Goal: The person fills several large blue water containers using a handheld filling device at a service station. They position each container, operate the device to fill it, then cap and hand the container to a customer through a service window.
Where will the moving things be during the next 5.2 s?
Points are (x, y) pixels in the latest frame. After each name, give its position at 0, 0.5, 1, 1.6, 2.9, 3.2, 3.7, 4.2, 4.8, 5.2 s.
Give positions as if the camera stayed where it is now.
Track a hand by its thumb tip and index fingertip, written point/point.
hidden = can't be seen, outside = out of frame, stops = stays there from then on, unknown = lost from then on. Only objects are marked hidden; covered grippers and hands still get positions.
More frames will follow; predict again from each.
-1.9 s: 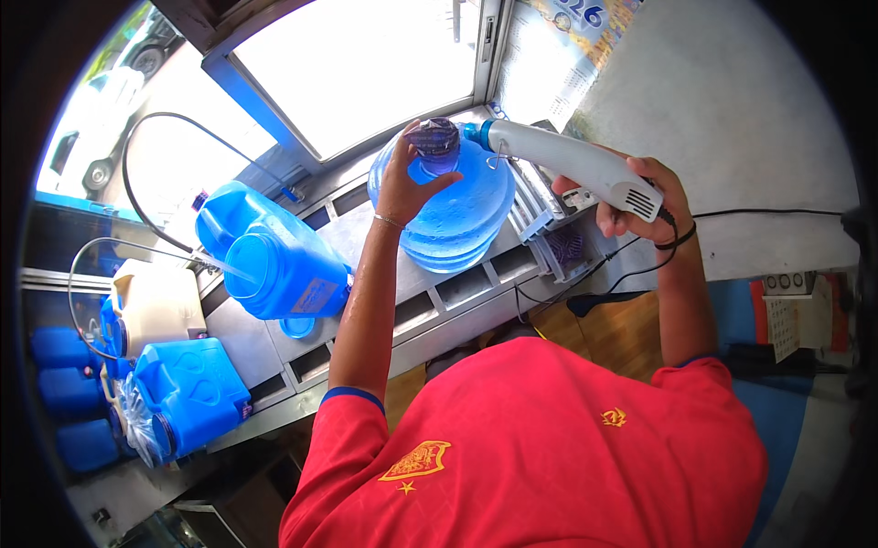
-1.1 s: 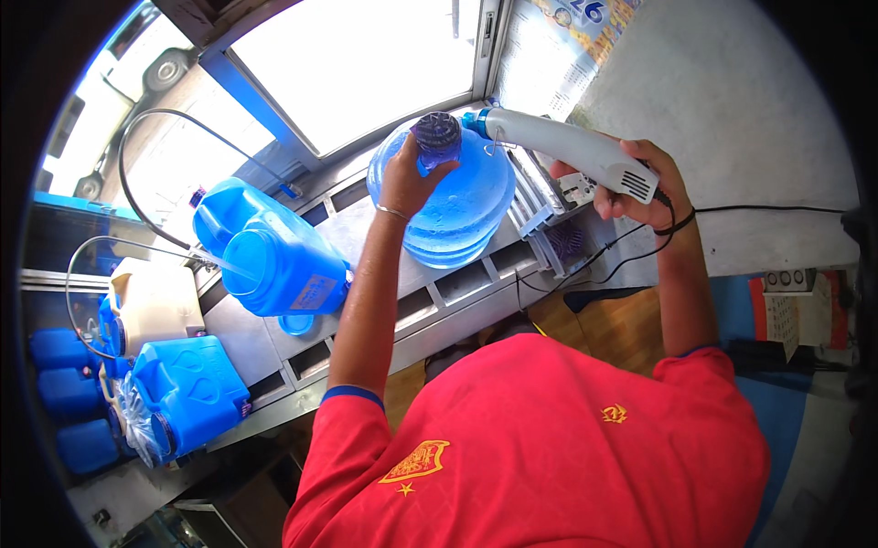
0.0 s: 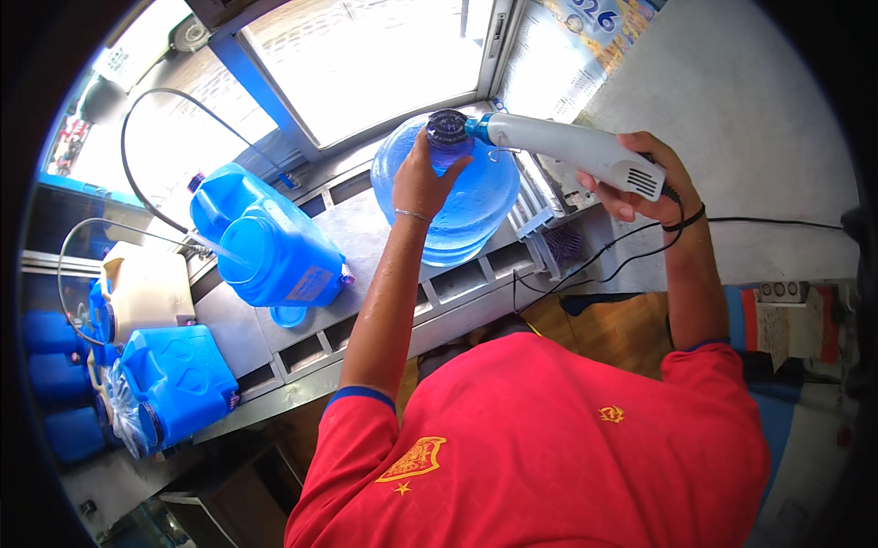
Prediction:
white heat gun with blue nozzle: (572, 147) (571, 167) (546, 146) (533, 107) (556, 83) (566, 98) (582, 134) (570, 167) (564, 146) (559, 139)
left hand: (469, 160)/(431, 131) (471, 160)/(433, 130) (472, 160)/(431, 127) (472, 159)/(438, 127) (472, 159)/(437, 127) (472, 159)/(434, 126) (471, 161)/(429, 129) (464, 162)/(428, 134) (448, 159)/(436, 109) (449, 155)/(451, 109)
right hand: (623, 129)/(569, 155) (622, 156)/(558, 151) (593, 127)/(535, 129) (570, 70)/(530, 105) (597, 43)/(563, 89) (612, 58)/(566, 100) (635, 112)/(580, 140) (625, 160)/(563, 168) (613, 140)/(564, 153) (604, 129)/(552, 144)

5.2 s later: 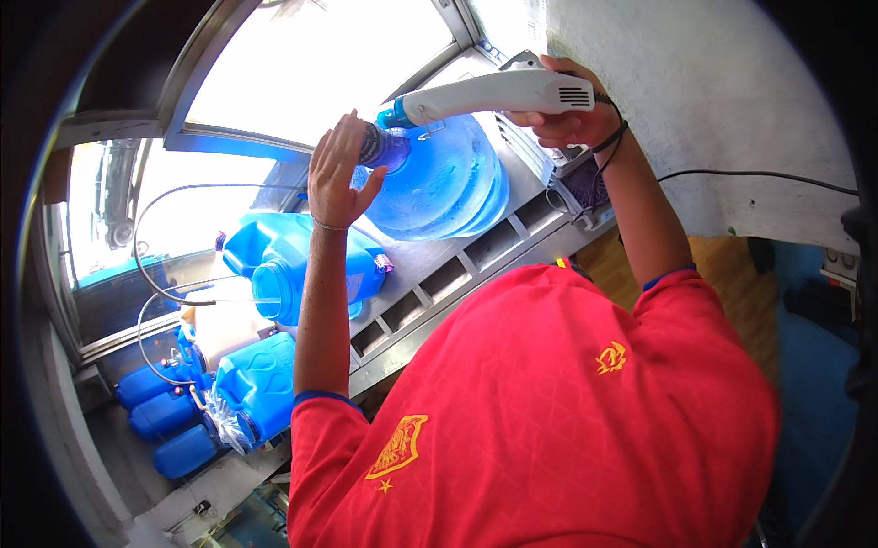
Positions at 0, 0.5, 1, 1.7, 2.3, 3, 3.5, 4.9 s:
white heat gun with blue nozzle: (490, 93) (472, 72) (492, 92) (494, 99) (495, 99) (496, 172) (510, 215) (486, 209)
left hand: (387, 160)/(362, 119) (331, 147)/(341, 118) (330, 111)/(373, 113) (341, 112)/(369, 131) (303, 127)/(355, 120) (296, 154)/(344, 125) (318, 184)/(308, 192) (306, 100)/(357, 103)
right hand: (543, 56)/(485, 102) (515, 29)/(467, 81) (534, 56)/(490, 100) (530, 67)/(491, 110) (551, 63)/(501, 109) (586, 175)/(503, 151) (582, 282)/(514, 196) (528, 256)/(479, 182)

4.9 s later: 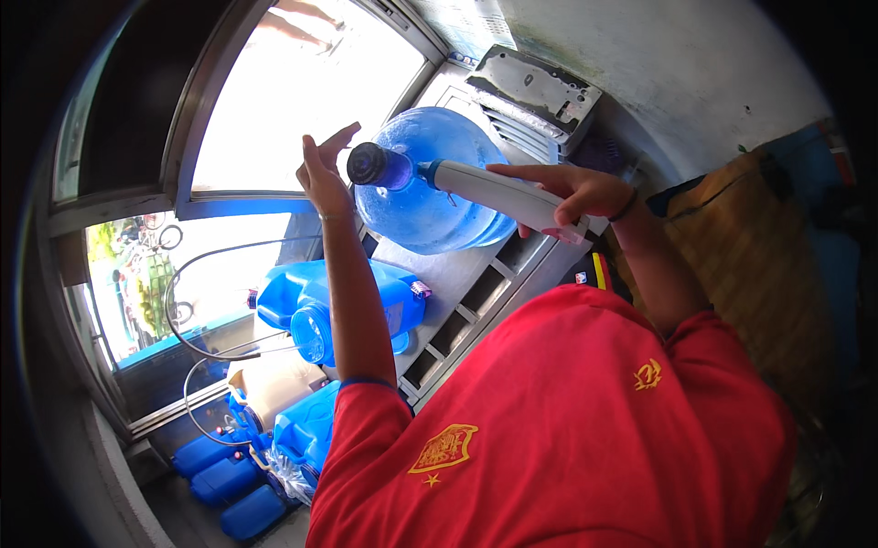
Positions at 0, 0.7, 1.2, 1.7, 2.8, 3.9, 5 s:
white heat gun with blue nozzle: (503, 196) (503, 167) (497, 144) (493, 138) (473, 244) (470, 246) (498, 181)
left hand: (302, 139)/(351, 132) (305, 169)/(355, 138) (300, 139)/(371, 140) (336, 190)/(360, 145) (348, 216)/(327, 228) (319, 133)/(337, 117) (313, 139)/(373, 116)
right hand: (558, 229)/(490, 174) (563, 172)/(488, 148) (553, 125)/(480, 125) (553, 120)/(487, 127) (513, 308)/(479, 212) (512, 313)/(480, 217) (561, 203)/(486, 163)

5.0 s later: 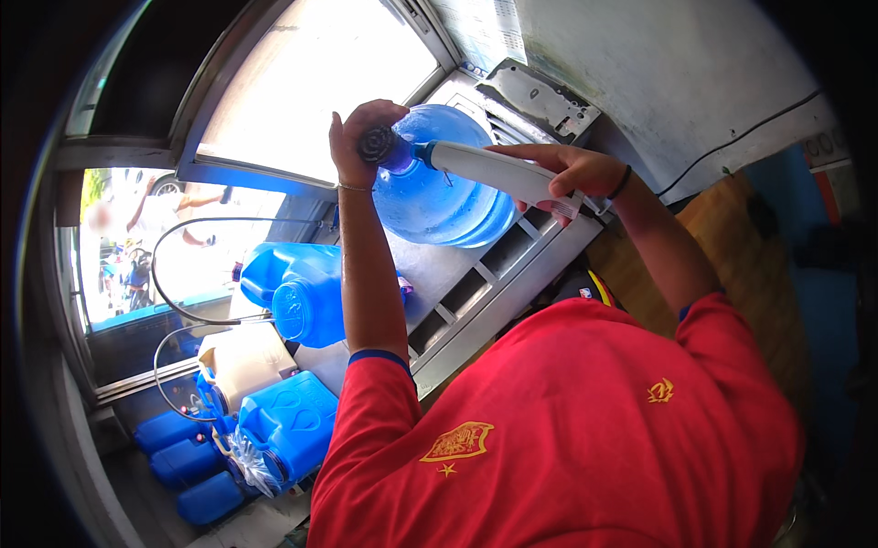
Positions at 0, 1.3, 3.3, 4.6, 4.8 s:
white heat gun with blue nozzle: (498, 173) (500, 156) (471, 170) (456, 227) (452, 235)
left hand: (329, 115)/(388, 103) (327, 106)/(386, 105) (334, 191)/(360, 140) (380, 174)/(393, 132) (375, 173)/(391, 131)
right hand: (554, 195)/(487, 158) (544, 159)/(488, 140) (512, 185)/(480, 140) (480, 279)/(471, 205) (473, 288)/(469, 214)

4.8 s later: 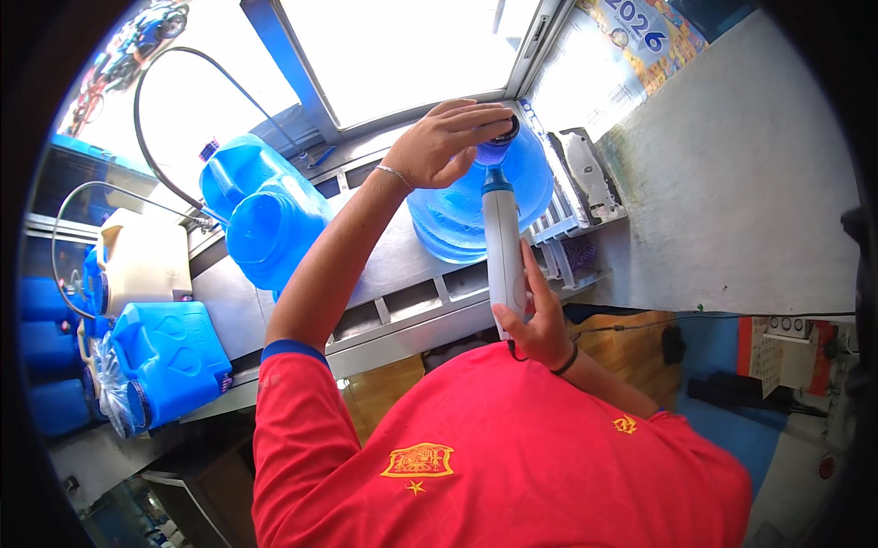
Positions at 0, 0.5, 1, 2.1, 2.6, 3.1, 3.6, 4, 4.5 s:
white heat gun with blue nozzle: (503, 249) (480, 244) (554, 246) (623, 242) (418, 285) (406, 277) (405, 274) (402, 265) (407, 276)
left hand: (480, 149)/(512, 125) (418, 133)/(458, 109) (493, 161)/(481, 120) (380, 194)/(375, 190) (365, 272)/(354, 270) stops
right hand: (499, 308)/(528, 240) (466, 299)/(507, 234) (553, 298)/(570, 238) (686, 290)/(616, 260) (452, 306)/(427, 274) (426, 281)/(404, 271) (427, 269)/(406, 273) (421, 260)/(404, 269) (426, 271)/(408, 280)

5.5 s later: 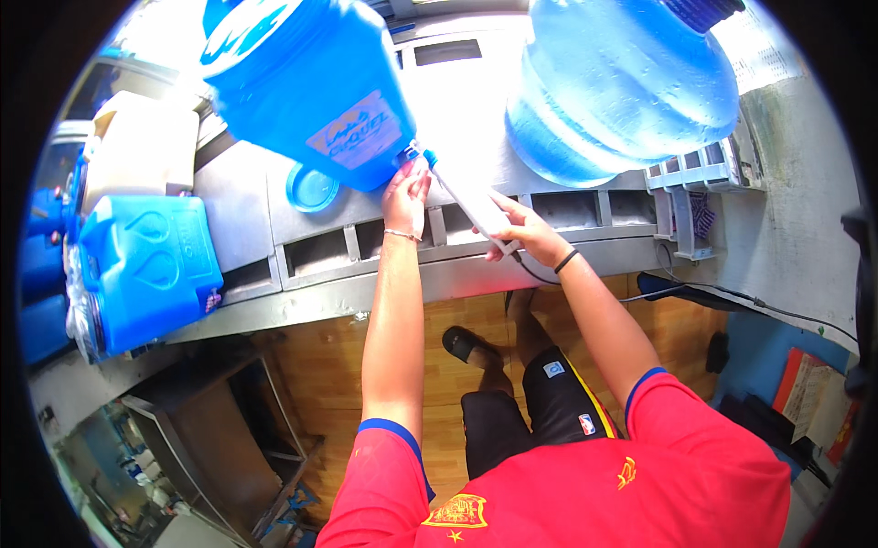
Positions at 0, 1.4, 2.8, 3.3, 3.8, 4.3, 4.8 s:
white heat gun with blue nozzle: (469, 199) outside outside outside outside outside hidden
left hand: (410, 177)/(409, 160) (208, 38)/(211, 29) outside (203, 2)/outside outside outside outside

